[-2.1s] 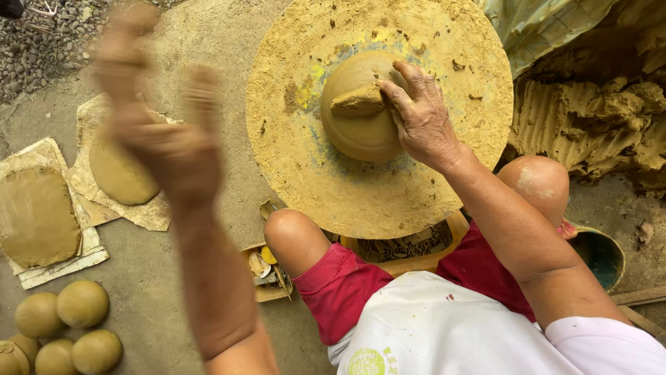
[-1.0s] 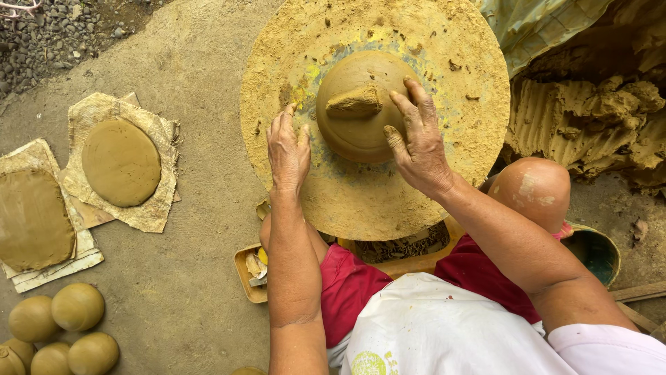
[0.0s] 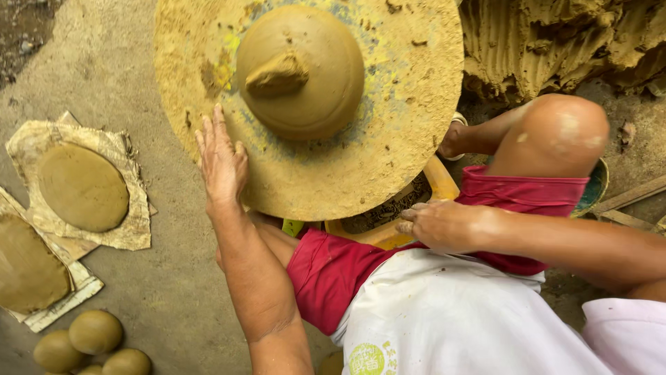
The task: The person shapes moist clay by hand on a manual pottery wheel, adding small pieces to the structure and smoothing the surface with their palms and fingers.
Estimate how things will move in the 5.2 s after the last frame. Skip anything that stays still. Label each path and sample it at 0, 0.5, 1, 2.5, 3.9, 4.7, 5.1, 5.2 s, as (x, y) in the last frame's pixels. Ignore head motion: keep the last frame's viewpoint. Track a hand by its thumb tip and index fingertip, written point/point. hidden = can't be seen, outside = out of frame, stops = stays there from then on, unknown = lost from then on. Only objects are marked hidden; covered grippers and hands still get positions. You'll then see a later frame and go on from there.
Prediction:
round clay-covered pottery wheel: (308, 71) (305, 58) (305, 58) (309, 95) (310, 94) (316, 77) stops
domed clay pot with handle ridge: (300, 73) (302, 78) (302, 78) (296, 102) (294, 97) (303, 79) stops
left hand: (239, 146)/(214, 108) (235, 159)/(198, 135) (224, 178)/(187, 162) (276, 209)/(246, 184) (290, 154)/(232, 113) (261, 97)/(230, 73) (254, 102)/(238, 70) (253, 105)/(238, 68)
right hand: (421, 232)/(398, 222) (388, 161)/(383, 152) (409, 215)/(400, 206) (381, 251)/(368, 241) outside (343, 98)/(338, 59) (332, 119)/(320, 67) (331, 120)/(318, 66)

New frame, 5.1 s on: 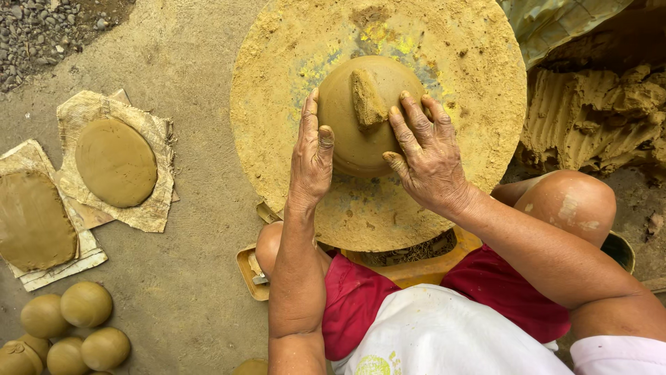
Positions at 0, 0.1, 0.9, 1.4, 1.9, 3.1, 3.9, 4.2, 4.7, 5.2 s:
left hand: (327, 130)/(313, 90) (326, 133)/(314, 89) (412, 199)/(348, 149) (391, 194)/(336, 139) (387, 191)/(341, 131) (372, 166)/(337, 99) (361, 160)/(352, 89) (362, 152)/(346, 83) (325, 154)/(314, 82) (332, 159)/(318, 87)
right hand: (387, 156)/(392, 110) (386, 157)/(390, 108) (403, 136)/(394, 111) (401, 150)/(395, 122) (388, 155)/(384, 114) (380, 147)/(380, 95) (380, 134)/(370, 86) (387, 121)/(379, 74) (404, 114)/(383, 80) (393, 154)/(398, 115)

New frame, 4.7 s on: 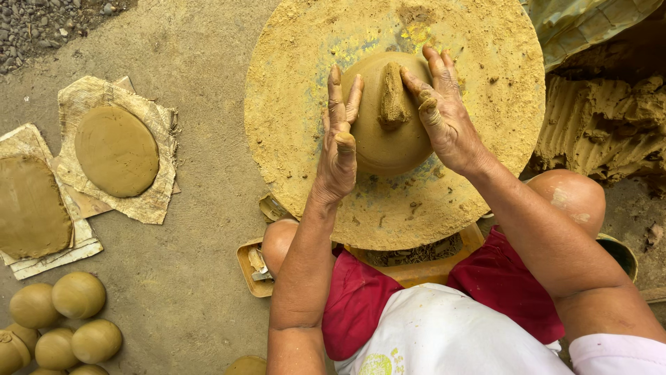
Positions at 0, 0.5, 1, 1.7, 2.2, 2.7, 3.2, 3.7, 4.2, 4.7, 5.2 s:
left hand: (347, 143)/(335, 71) (355, 148)/(340, 77) (360, 144)/(339, 84) (310, 129)/(290, 87) (324, 150)/(284, 114) (326, 165)/(293, 127) (314, 155)/(275, 121) (317, 160)/(281, 124) (318, 166)/(283, 133) (312, 160)/(276, 130) (319, 163)/(283, 134)
right hand: (427, 107)/(402, 74) (410, 149)/(417, 110) (399, 154)/(419, 103) (387, 155)/(414, 96) (378, 164)/(412, 100) (382, 154)/(420, 100) (376, 155)/(408, 94) (386, 158)/(414, 105) (385, 150)/(405, 100) stops

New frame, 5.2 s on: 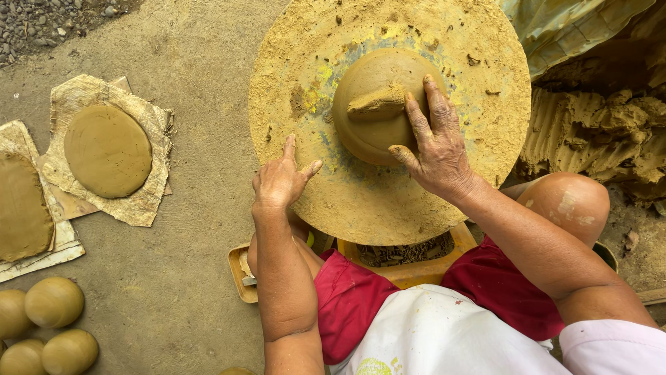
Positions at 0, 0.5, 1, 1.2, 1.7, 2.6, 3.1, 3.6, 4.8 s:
left hand: (323, 162)/(287, 134) (326, 168)/(295, 143) (312, 157)/(276, 126) (318, 161)/(281, 130) (318, 165)/(286, 137) (321, 167)/(290, 139) (320, 168)/(289, 141) (327, 182)/(293, 144) (316, 150)/(281, 137)
right hand: (392, 149)/(411, 98) (390, 155)/(403, 105) (398, 143)/(407, 99) (399, 142)/(403, 100) (408, 133)/(409, 104) (403, 131)/(406, 95) (394, 134)/(404, 88) (399, 138)/(424, 90) (368, 184)/(391, 146)

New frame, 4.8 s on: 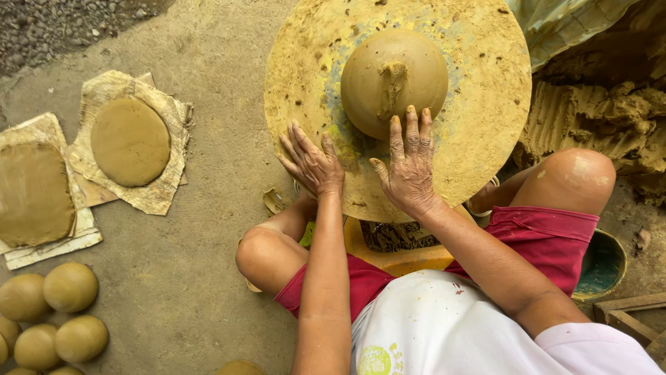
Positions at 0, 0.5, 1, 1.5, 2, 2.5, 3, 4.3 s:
round clay-covered pottery wheel: (398, 92) (388, 92) (380, 88) stops
domed clay pot with handle ridge: (394, 84) (382, 84) (374, 80) stops
left hand: (325, 132)/(292, 122) (340, 144)/(302, 133) (347, 148)/(311, 138) (350, 148)/(315, 139) stops
right hand: (374, 162)/(395, 120) (370, 157)/(392, 116) (363, 161)/(380, 117) (376, 159)/(381, 117) (386, 154)/(382, 114) (394, 158)/(393, 116) (395, 149)/(399, 120) (345, 121)/(367, 76)

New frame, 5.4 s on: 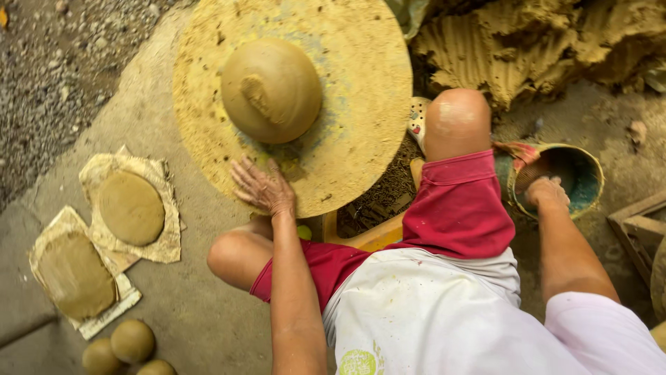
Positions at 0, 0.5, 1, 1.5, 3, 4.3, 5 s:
left hand: (270, 158)/(241, 155) (274, 162)/(244, 160) (274, 163)/(242, 161) (277, 163)/(244, 161) (278, 162)/(245, 160) (281, 162)/(249, 160) (286, 163)/(254, 163)
right hand: (522, 192)/(529, 185) (456, 55)/(450, 61) (288, 123)/(258, 94) (289, 133)/(255, 102) (282, 118)/(271, 122) (323, 160)/(286, 142) (280, 145)/(280, 84)

